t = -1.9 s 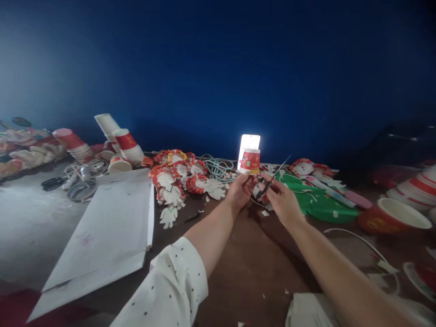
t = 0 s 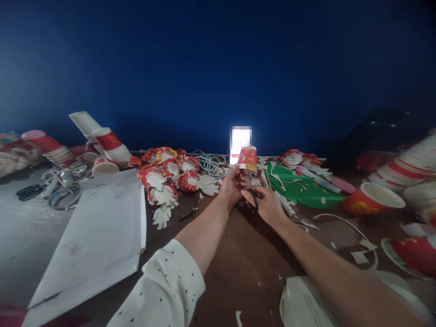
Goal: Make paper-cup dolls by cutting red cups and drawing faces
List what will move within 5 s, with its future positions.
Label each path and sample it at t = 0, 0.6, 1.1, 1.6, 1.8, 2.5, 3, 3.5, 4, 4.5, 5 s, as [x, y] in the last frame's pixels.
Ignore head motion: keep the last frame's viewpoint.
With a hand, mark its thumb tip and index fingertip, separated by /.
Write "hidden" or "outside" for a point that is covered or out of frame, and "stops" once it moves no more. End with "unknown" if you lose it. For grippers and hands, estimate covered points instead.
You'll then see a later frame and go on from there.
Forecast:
red patterned paper cup: [248, 159] [249, 157] [251, 159] [252, 158] [253, 158] [252, 159] [257, 162] [258, 162] [256, 162] [255, 161] [249, 162]
black-handled scissors: [251, 188] [252, 189] [253, 188] [255, 188] [255, 188] [255, 188] [260, 184] [264, 180] [267, 177] [273, 176] [274, 179]
left hand: [238, 164]/[240, 172] [243, 167]/[243, 172] [244, 168]/[247, 174] [245, 168]/[249, 174] [245, 168]/[249, 174] [247, 169]/[250, 176] [251, 171]/[255, 178] [253, 172]/[254, 179] [252, 172]/[251, 175] [250, 169]/[246, 173] [238, 166]/[239, 168]
right hand: [242, 192]/[243, 192] [242, 193]/[243, 190] [244, 192]/[244, 189] [245, 191]/[244, 187] [245, 190]/[244, 187] [246, 189]/[246, 190] [250, 184]/[252, 185] [253, 179]/[259, 180] [256, 175]/[263, 180] [265, 172]/[272, 181] [266, 171]/[273, 181]

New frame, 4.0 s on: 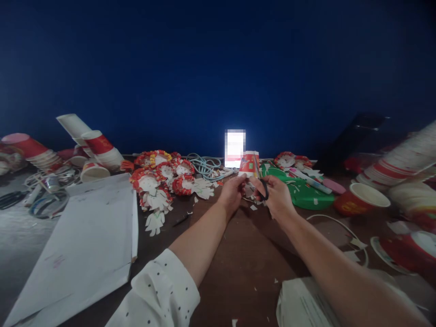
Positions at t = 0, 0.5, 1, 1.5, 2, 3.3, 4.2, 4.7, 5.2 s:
red patterned paper cup: [250, 164] [249, 164] [244, 165] [240, 161] [237, 158] [241, 161] [248, 164] stops
black-handled scissors: [261, 180] [267, 179] [268, 181] [255, 187] [243, 192] [247, 188] [252, 187] [253, 185] [255, 184]
left hand: [246, 174]/[245, 178] [244, 172]/[241, 175] [233, 169]/[234, 171] [234, 170]/[234, 170] [232, 169]/[232, 170] [237, 169]/[240, 174] [243, 172]/[247, 180] [243, 173]/[247, 181] [246, 173]/[250, 184]
right hand: [251, 178]/[257, 182] [259, 174]/[266, 183] [260, 174]/[267, 183] [243, 187]/[250, 187] [237, 200]/[240, 196] [240, 195]/[242, 192] [243, 188]/[244, 187] [243, 185]/[245, 184] [245, 182]/[249, 185]

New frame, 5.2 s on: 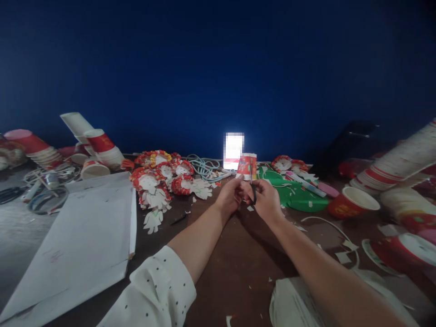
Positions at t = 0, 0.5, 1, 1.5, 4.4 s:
black-handled scissors: [252, 184] [256, 183] [256, 182] [257, 181] [232, 196]
left hand: [243, 175]/[247, 185] [244, 176]/[241, 181] [241, 174]/[237, 179] stops
right hand: [242, 182]/[246, 186] [246, 180]/[252, 189] [247, 179]/[252, 187] [248, 178]/[252, 186] [227, 205]/[231, 198]

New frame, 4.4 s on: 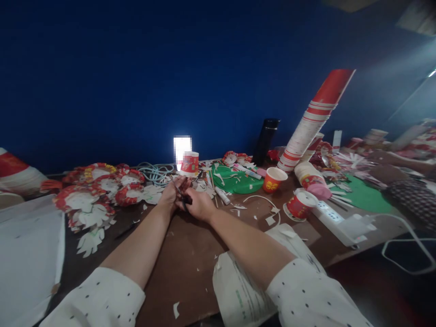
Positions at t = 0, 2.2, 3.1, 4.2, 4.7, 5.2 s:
red patterned paper cup: [190, 163] [187, 159] hidden [193, 166] [192, 173] [176, 166]
black-handled scissors: [183, 194] [182, 193] [188, 187] [212, 168] [209, 172] [196, 185]
right hand: [177, 203]/[182, 197] [177, 204]/[183, 199] [181, 191]/[187, 193] [201, 173]/[207, 166] [199, 179]/[203, 170] [186, 190]/[192, 188]

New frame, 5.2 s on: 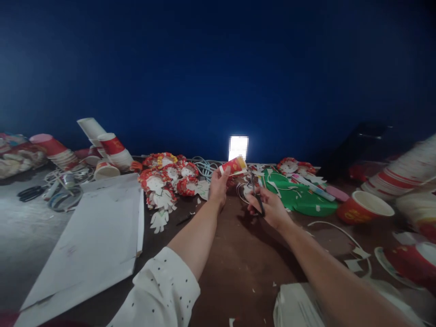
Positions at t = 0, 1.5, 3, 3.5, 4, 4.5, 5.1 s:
red patterned paper cup: [233, 167] [236, 168] [243, 171] [243, 169] [240, 172] [243, 173] [238, 173]
black-handled scissors: [257, 193] [255, 193] [264, 191] [266, 191] [258, 195] [262, 193] [259, 196]
left hand: [228, 167]/[226, 167] [232, 166]/[227, 168] [240, 171]/[234, 170] [239, 171]/[234, 166] [232, 167]/[232, 170] [236, 171]/[232, 167] [230, 167]/[228, 169]
right hand: [246, 198]/[249, 195] [245, 198]/[248, 198] [255, 186]/[257, 194] [253, 188]/[256, 194] [249, 193]/[250, 196] [252, 191]/[255, 196] [249, 194]/[250, 196]

